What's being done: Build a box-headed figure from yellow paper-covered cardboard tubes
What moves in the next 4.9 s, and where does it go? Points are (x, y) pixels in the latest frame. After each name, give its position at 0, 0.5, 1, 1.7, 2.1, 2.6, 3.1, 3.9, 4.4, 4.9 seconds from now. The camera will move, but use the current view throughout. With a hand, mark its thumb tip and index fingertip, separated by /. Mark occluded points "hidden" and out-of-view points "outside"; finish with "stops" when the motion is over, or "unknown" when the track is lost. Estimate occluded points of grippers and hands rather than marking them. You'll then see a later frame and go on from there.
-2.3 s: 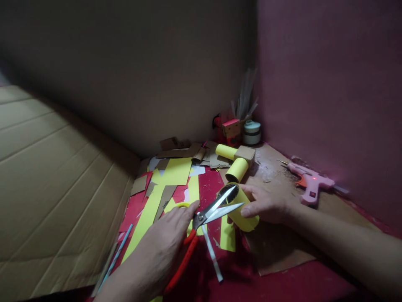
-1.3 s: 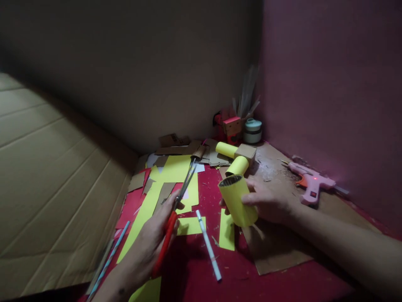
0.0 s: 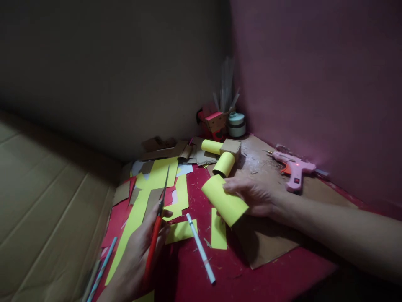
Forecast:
scissors with red and yellow handles: (161, 207) (164, 212) (185, 232) (187, 229) (186, 229) (187, 230) (187, 230) (193, 201) (187, 199) (186, 209)
wide yellow paper-covered cardboard tube: (225, 200) (220, 209) (219, 207) (219, 209) (218, 209) (219, 210) (220, 211) (221, 218) (222, 219) (226, 207)
left hand: (168, 224)/(168, 212) (168, 226)/(170, 202) (174, 246)/(182, 212) (177, 242)/(183, 210) (175, 243)/(181, 211) (174, 245)/(182, 214) (172, 242)/(180, 212) (215, 216)/(199, 188) (206, 215)/(195, 191) unknown
right hand: (223, 192)/(212, 187) (229, 228)/(208, 201) (221, 219)/(204, 193) (223, 226)/(204, 194) (221, 226)/(204, 199) (218, 232)/(206, 211) (217, 228)/(207, 215) (217, 228)/(202, 215) (216, 220)/(203, 215) (218, 209)/(209, 205)

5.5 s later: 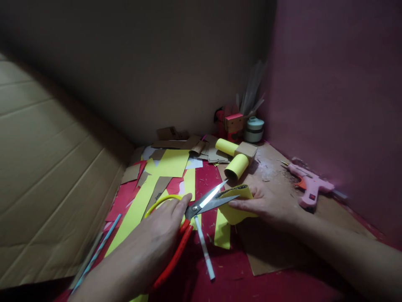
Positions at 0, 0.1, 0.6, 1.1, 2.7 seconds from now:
left hand: (174, 225)/(193, 201) (176, 226)/(194, 202) (173, 235)/(192, 218) (170, 236)/(189, 217) (179, 226)/(190, 237)

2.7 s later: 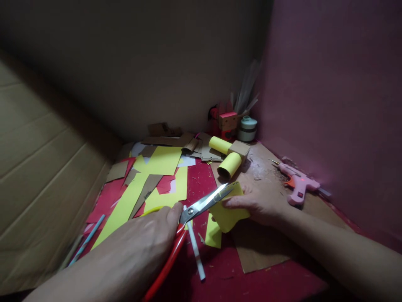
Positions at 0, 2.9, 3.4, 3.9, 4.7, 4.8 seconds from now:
scissors with red and yellow handles: (188, 213) hidden hidden (179, 175) (194, 185) (193, 184)
wide yellow paper-covered cardboard tube: (229, 207) (228, 215) (229, 215) (227, 208) (222, 217) (221, 218)
right hand: (224, 206)/(217, 196) (224, 208)/(211, 196) (225, 211)/(209, 196) (223, 203)/(212, 197) (226, 207)/(208, 210) (225, 207)/(207, 208)

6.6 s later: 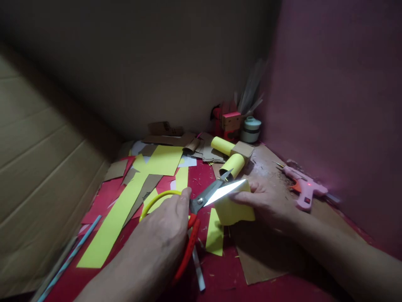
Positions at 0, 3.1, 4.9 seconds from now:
scissors with red and yellow handles: (198, 203) (188, 187) hidden
left hand: (182, 220)/(192, 193) (196, 202)/(195, 182) unknown
right hand: (230, 197)/(225, 204) (232, 198)/(220, 197) (227, 208)/(224, 206)

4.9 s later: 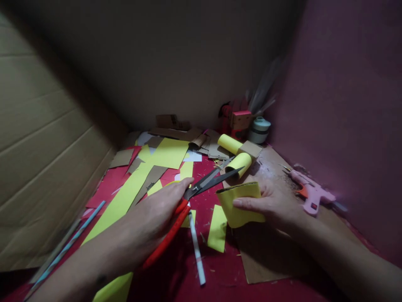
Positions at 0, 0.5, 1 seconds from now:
wide yellow paper-covered cardboard tube: (241, 205) (241, 209) (240, 213)
right hand: (234, 205)/(231, 203) (233, 214)/(226, 207) (234, 220)/(224, 210)

